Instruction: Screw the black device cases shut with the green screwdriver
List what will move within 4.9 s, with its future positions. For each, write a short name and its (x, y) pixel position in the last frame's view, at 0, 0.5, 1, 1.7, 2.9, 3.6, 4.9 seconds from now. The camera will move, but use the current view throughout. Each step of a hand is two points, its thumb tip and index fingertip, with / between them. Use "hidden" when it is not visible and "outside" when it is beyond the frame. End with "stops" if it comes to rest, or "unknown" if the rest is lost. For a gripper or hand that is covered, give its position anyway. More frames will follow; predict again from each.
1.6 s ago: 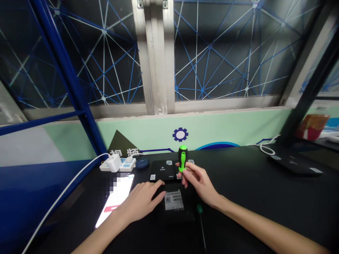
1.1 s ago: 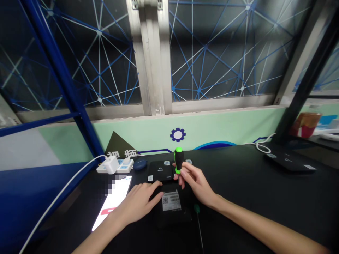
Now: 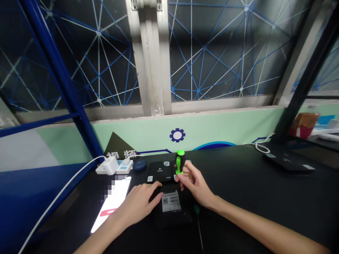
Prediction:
left hand: (162, 192)/(163, 187) (153, 175)/(151, 182) (155, 176)/(154, 183) (155, 176)/(154, 184) (157, 177)/(157, 186) stops

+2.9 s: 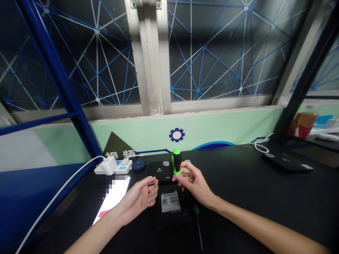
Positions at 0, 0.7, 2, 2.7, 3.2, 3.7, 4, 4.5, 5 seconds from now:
bright green and black screwdriver: (177, 167) (177, 167) (177, 166) (177, 167) (178, 167) (178, 167) (177, 166) (178, 167) (185, 166)
left hand: (157, 177)/(156, 186) (157, 177)/(156, 187) (157, 178)/(156, 187) (156, 178)/(156, 187) (156, 178)/(156, 188) (157, 178)/(156, 187) (158, 178)/(157, 189) (160, 186)/(157, 192) (163, 194)/(163, 191)
right hand: (175, 176)/(179, 171) (177, 174)/(177, 170) (178, 172)/(175, 171) (177, 174)/(176, 173) (176, 175)/(178, 170) (175, 177)/(181, 172) (177, 174)/(178, 169) (176, 175)/(181, 171) (181, 172)/(182, 168)

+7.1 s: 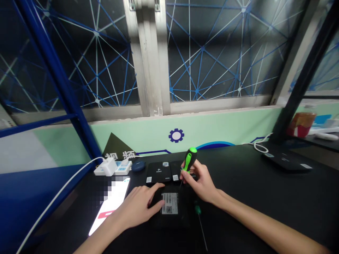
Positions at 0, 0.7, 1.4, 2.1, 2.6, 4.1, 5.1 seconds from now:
right hand: (182, 171)/(182, 168) (178, 173)/(178, 170) (178, 173)/(177, 170) (178, 174)/(179, 171) (179, 174)/(178, 170) (181, 168)/(177, 168) (176, 175)/(182, 171)

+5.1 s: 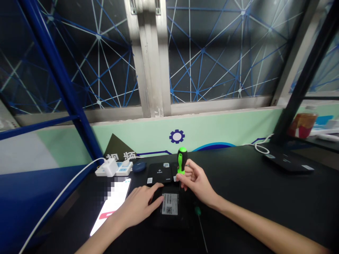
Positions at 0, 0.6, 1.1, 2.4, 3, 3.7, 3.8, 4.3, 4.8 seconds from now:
right hand: (177, 175)/(183, 172) (177, 175)/(182, 172) (179, 171)/(180, 173) (179, 172)/(176, 173) (178, 173)/(176, 173) (178, 173)/(176, 174) (178, 173)/(176, 173) (178, 173)/(176, 173) (175, 180)/(180, 175)

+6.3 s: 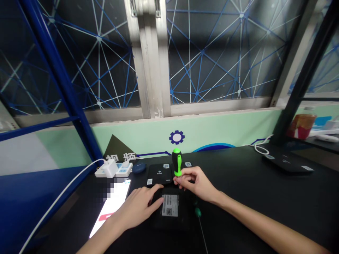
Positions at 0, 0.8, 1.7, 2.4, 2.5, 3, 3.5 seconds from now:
right hand: (175, 183)/(174, 183) (175, 185)/(175, 185) (174, 187)/(182, 183) (175, 182)/(176, 184) (175, 183)/(178, 184) (175, 180)/(180, 180) (176, 178)/(180, 180)

